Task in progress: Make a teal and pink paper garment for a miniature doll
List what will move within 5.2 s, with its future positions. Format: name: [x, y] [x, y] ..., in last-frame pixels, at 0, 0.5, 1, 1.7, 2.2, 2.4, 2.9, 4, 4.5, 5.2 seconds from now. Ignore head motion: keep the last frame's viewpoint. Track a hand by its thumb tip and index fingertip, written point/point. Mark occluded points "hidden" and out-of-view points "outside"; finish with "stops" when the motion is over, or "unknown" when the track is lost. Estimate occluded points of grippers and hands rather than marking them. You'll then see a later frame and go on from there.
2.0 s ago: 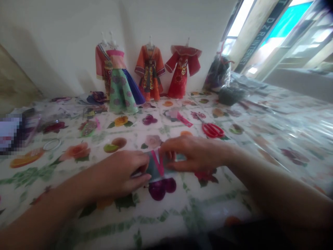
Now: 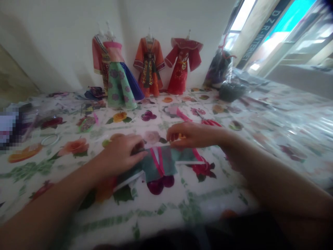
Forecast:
teal and pink paper garment: [158, 161] [155, 156] [154, 155] [155, 156] [155, 155] [155, 155] [156, 156] [148, 157] [147, 158] [151, 155]
left hand: [147, 152]/[142, 151] [143, 147]/[139, 150] [142, 148]/[142, 146] [154, 169]/[150, 170] [154, 168]/[152, 169] [152, 168]/[151, 169] [156, 170]/[154, 171] [130, 153]/[125, 154] [129, 153]/[122, 156] [121, 127]/[119, 131]
right hand: [171, 145]/[170, 143] [166, 144]/[167, 146] [161, 147]/[159, 149] [161, 166]/[158, 164] [160, 165]/[160, 162] [161, 164]/[161, 162] [163, 164]/[161, 163] [159, 173]/[153, 178] [155, 166]/[152, 172] [170, 118]/[166, 120]

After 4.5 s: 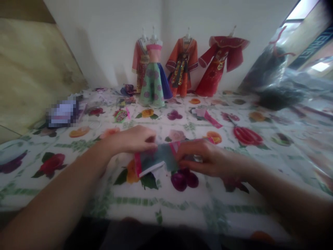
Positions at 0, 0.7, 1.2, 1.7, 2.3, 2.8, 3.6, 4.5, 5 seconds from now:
left hand: [157, 147]/[149, 148] [152, 122]/[150, 125] [155, 121]/[154, 126] [152, 120]/[151, 124] [144, 107]/[145, 116] [137, 106]/[140, 114] [174, 65]/[173, 81] [150, 138]/[156, 135] [152, 139]/[157, 131]
right hand: [183, 163]/[179, 169] [204, 119]/[199, 120] [193, 128]/[189, 129] [192, 127]/[189, 129] [186, 130]/[183, 130] [190, 126]/[186, 126] [212, 114]/[206, 116] [176, 137]/[171, 137] [177, 141]/[168, 141]

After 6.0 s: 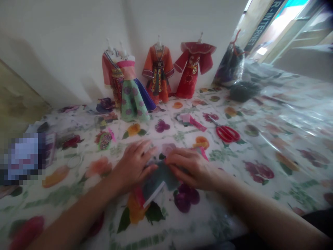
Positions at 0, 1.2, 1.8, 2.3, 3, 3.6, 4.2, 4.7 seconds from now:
left hand: [157, 165]/[157, 148] [154, 166]/[155, 148] [148, 157]/[147, 141] [136, 142]/[140, 139] [144, 154]/[141, 159] [148, 165]/[142, 169] stops
right hand: [172, 167]/[166, 167] [176, 162]/[169, 162] [176, 160]/[170, 162] [177, 160]/[170, 161] [178, 160]/[170, 160] [179, 161]/[171, 160] [176, 162]/[169, 160] [174, 166]/[169, 166]

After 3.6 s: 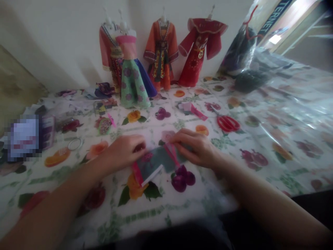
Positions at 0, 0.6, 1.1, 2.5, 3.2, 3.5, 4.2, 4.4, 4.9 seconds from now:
left hand: [148, 150]/[142, 153] [148, 151]/[142, 154] [149, 151]/[142, 155] [149, 150]/[142, 154] [149, 150]/[142, 154] [149, 150]/[143, 154] [150, 149]/[143, 154] [150, 148]/[144, 153] [159, 161]/[149, 161]
right hand: [178, 146]/[171, 145] [175, 147]/[168, 145] [173, 151]/[169, 151] [173, 154]/[168, 154] [176, 156]/[171, 157] [176, 156]/[167, 155] [176, 162]/[168, 160] [176, 161]/[167, 158] [175, 157]/[166, 156]

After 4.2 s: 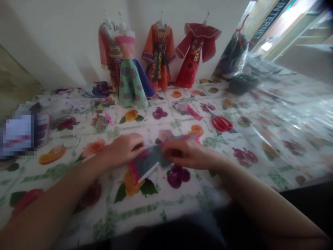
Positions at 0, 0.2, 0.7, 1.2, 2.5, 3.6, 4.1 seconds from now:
teal and pink paper garment: [162, 155] [162, 154] [162, 153] [163, 152] [163, 151] [161, 148] [163, 140]
left hand: [147, 147]/[140, 152] [147, 146]/[141, 151] [155, 158]/[145, 158] [154, 169]/[146, 170] [151, 165]/[147, 167] [139, 163]/[143, 164] [144, 150]/[140, 151]
right hand: [172, 159]/[164, 157] [172, 158]/[163, 155] [171, 154]/[162, 153] [170, 153]/[164, 153] [163, 157]/[158, 155] [164, 157]/[158, 153] [164, 149]/[158, 144]

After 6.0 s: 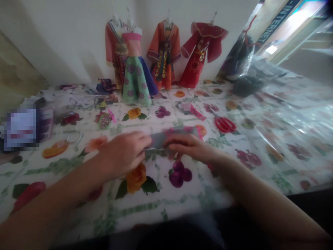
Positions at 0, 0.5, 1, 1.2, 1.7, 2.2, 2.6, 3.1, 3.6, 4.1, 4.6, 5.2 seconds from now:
teal and pink paper garment: [166, 140] [168, 147] [167, 147] [167, 148] [167, 151] [165, 148] stops
left hand: [141, 150]/[142, 152] [145, 166]/[148, 172] [143, 167]/[148, 173] [144, 170]/[147, 173] [156, 172]/[148, 171] [150, 172]/[148, 171] [150, 174]/[147, 171] stops
right hand: [169, 148]/[163, 148] [172, 162]/[167, 165] [171, 154]/[172, 160] [171, 153]/[170, 156] [176, 141]/[171, 142] [167, 158]/[163, 159] [165, 157]/[163, 159] [166, 159]/[163, 159] stops

